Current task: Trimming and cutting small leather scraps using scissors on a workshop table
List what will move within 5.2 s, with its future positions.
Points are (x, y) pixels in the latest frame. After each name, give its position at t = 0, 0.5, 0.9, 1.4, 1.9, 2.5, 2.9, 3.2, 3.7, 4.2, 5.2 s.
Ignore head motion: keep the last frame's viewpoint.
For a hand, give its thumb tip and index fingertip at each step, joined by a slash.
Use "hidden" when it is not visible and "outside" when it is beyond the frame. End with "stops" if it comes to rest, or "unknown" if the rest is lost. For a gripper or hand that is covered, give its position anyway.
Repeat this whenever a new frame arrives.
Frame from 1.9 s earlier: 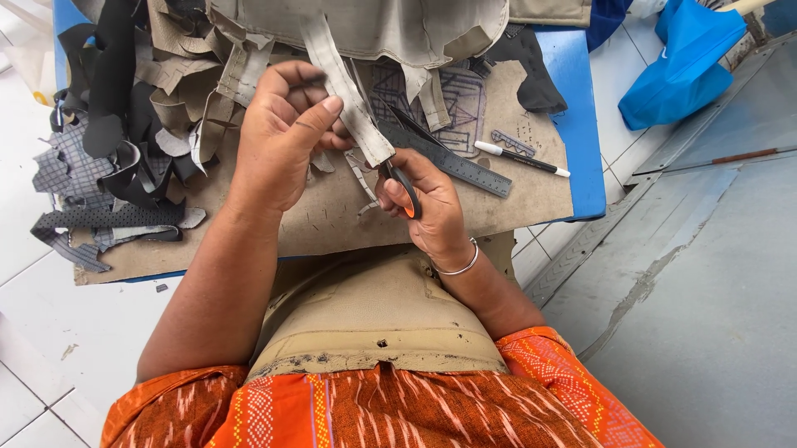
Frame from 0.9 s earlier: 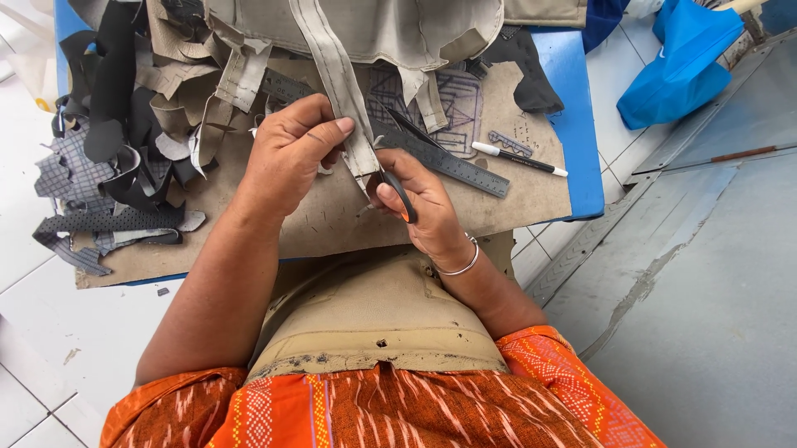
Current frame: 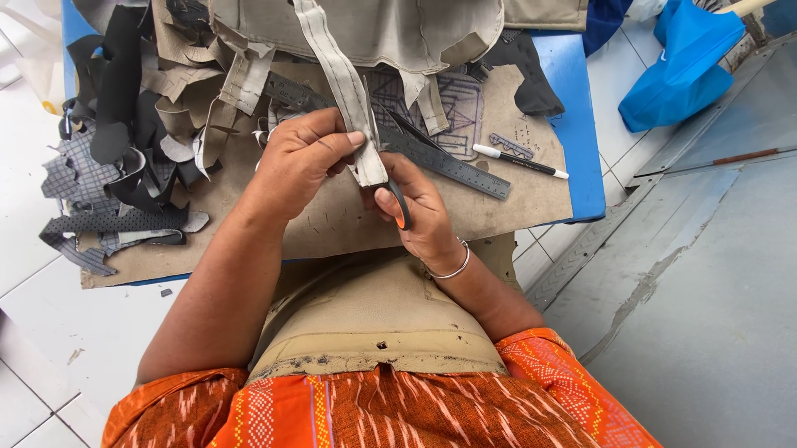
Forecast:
scissors with black and orange handles: (384, 168) (391, 174) (385, 176) (385, 177) (390, 175) (393, 147) (404, 135) (425, 119) (376, 159) (376, 154) (385, 150)
stitched strip, beige with black reverse: (347, 92) (354, 96) (349, 93) (350, 96) (354, 97) (312, 68) (346, 107) (363, 130) (316, 87) (304, 65) (344, 87)
left hand: (360, 136)/(354, 152) (368, 143)/(359, 160) (352, 127)/(339, 149) (352, 120)/(342, 148) (365, 121)/(351, 153) (332, 96)/(334, 108) (306, 112)/(332, 76) (348, 139)/(346, 112) (317, 97)/(289, 45) (327, 102)/(268, 27) (349, 139)/(351, 85)
right hand: (379, 189)/(366, 161) (379, 184)/(366, 154) (371, 182)/(365, 158) (369, 186)/(353, 159) (376, 183)/(363, 153) (392, 173)/(383, 153) (399, 163)/(396, 134) (423, 145)/(421, 114) (391, 187)/(365, 168) (387, 181)/(371, 161) (392, 180)/(381, 155)

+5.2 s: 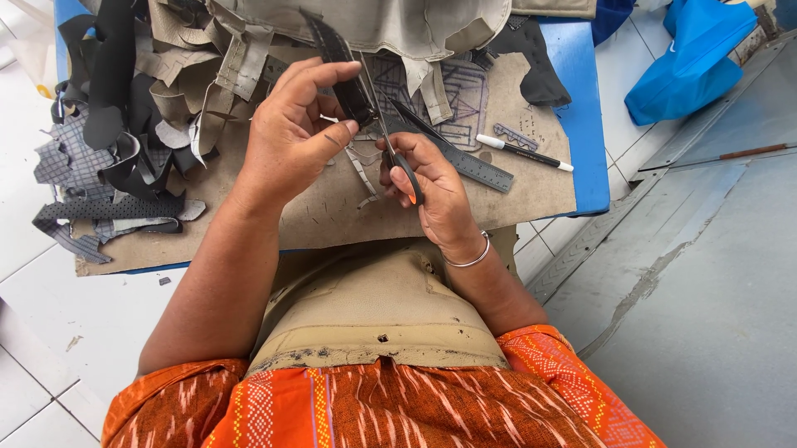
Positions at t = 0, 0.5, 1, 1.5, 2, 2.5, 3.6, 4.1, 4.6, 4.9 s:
scissors with black and orange handles: (386, 139) (388, 143) (385, 148) (390, 156) (407, 128) (476, 103) (403, 141) (390, 146) (395, 125) (359, 141)
stitched strip, beige with black reverse: (345, 72) (333, 77) (357, 99) (360, 105) (370, 72) hidden hidden hidden hidden hidden
large beige leather piece: (380, 22) (380, 22) (380, 22) (380, 22) (380, 22) (380, 22) (377, 28) (360, 48) (380, 71) (363, 75)
left hand: (350, 127)/(352, 70) (342, 105)/(335, 58) (366, 129)/(312, 26) (371, 135)/(310, 25) (328, 91)/(310, 39) (424, 122)/(427, 89) outside (239, 62)/(232, 46) (313, 151)/(341, 159) (292, 143)/(307, 119)
right hand: (394, 170)/(383, 145) (397, 171)/(380, 151) (395, 174)/(381, 153) (396, 171)/(384, 149) (407, 161)/(398, 131) (455, 133)/(485, 96) (405, 177)/(392, 141) (397, 185)/(378, 148) (407, 143)/(387, 127) (363, 154)/(360, 143)

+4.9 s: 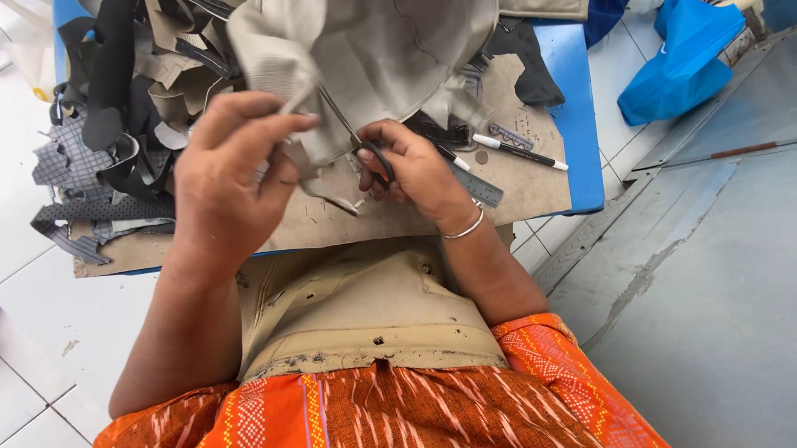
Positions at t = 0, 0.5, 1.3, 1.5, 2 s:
scissors with black and orange handles: (356, 141) (346, 155) (348, 171) (356, 152) (365, 151)
large beige leather piece: (364, 70) (346, 80) (355, 76) (370, 77) (366, 68)
left hand: (291, 141)/(306, 117) (217, 105)/(192, 43) (298, 127)/(290, 126) (334, 158)/(333, 150) (349, 170)/(347, 160)
right hand: (361, 153)/(358, 142) (358, 168)/(335, 166) (371, 190)/(336, 183) (378, 173)/(345, 164) (383, 181)/(357, 163)

